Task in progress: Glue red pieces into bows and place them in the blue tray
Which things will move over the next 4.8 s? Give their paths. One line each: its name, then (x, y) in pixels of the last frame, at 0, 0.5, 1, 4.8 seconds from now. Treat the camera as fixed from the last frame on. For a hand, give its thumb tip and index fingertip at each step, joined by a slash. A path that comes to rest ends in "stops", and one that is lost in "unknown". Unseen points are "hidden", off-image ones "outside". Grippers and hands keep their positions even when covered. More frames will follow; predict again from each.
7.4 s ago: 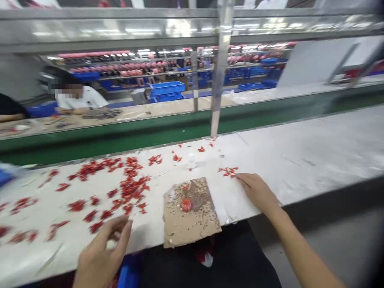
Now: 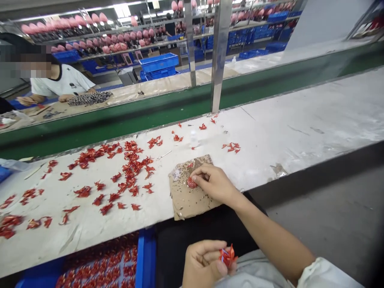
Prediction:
red plastic bow body: (227, 256) (195, 219) (197, 217) hidden
small red plastic piece: (191, 182) (199, 216) (199, 216) hidden
left hand: (223, 265)/(222, 247) (191, 219)/(195, 209) (193, 214)/(197, 207) (113, 204)/(112, 205)
right hand: (194, 178)/(191, 181) (200, 209)/(198, 211) (200, 210)/(198, 213) (228, 153)/(223, 156)

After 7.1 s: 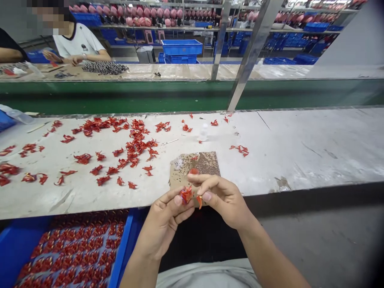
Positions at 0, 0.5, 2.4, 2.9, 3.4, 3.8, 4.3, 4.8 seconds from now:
red plastic bow body: (187, 194) (194, 204) hidden hidden hidden hidden hidden hidden
red plastic bow body: hidden hidden hidden hidden hidden (135, 158) (124, 162) (138, 182)
small red plastic piece: hidden hidden hidden hidden hidden (247, 152) (201, 173) (194, 175)
left hand: (184, 195)/(185, 189) (193, 200)/(196, 196) unknown
right hand: (203, 195)/(199, 196) (201, 201)/(198, 202) (156, 267)/(153, 272) (210, 230)/(205, 227) (248, 158)/(242, 157) (250, 156)/(245, 155) (206, 172)/(202, 173) (198, 173)/(193, 174)

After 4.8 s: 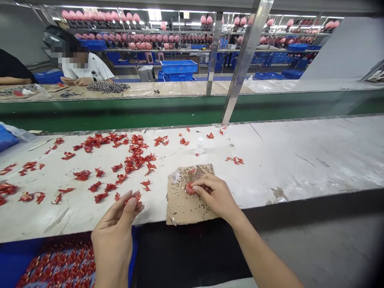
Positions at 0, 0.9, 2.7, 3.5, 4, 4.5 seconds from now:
red plastic bow body: (137, 198) (194, 217) outside hidden hidden hidden
small red plastic piece: (191, 189) (197, 219) hidden hidden hidden hidden
left hand: (136, 197)/(129, 192) (193, 214)/(193, 204) outside unknown
right hand: (195, 187)/(191, 188) (197, 214)/(195, 216) outside (232, 158)/(226, 157) (231, 168)/(225, 173) (226, 166)/(225, 169)

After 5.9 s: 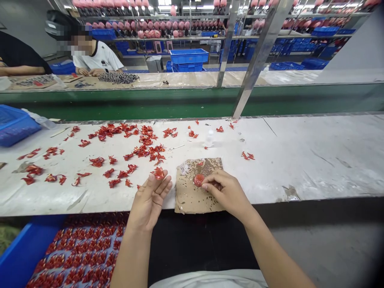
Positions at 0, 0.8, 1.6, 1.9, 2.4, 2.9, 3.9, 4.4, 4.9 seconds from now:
red plastic bow body: (158, 173) (196, 217) outside outside (127, 230) (166, 174) (205, 146) stops
small red plastic piece: (202, 183) (200, 220) hidden hidden hidden hidden hidden hidden hidden
red plastic bow body: hidden hidden hidden hidden hidden hidden hidden (140, 149) (131, 148)
left hand: (154, 174)/(160, 174) (199, 219)/(203, 221) outside outside (122, 241)/(121, 232) (167, 176)/(163, 175) (161, 136)/(160, 134) (142, 150)/(140, 148) (129, 147)/(127, 143)
right hand: (205, 184)/(203, 186) (199, 213)/(198, 213) (175, 260)/(175, 256) (175, 257)/(176, 255) (178, 259)/(181, 258) (225, 225)/(221, 228) (242, 209)/(238, 208) (246, 150)/(244, 152) (252, 167)/(243, 166)

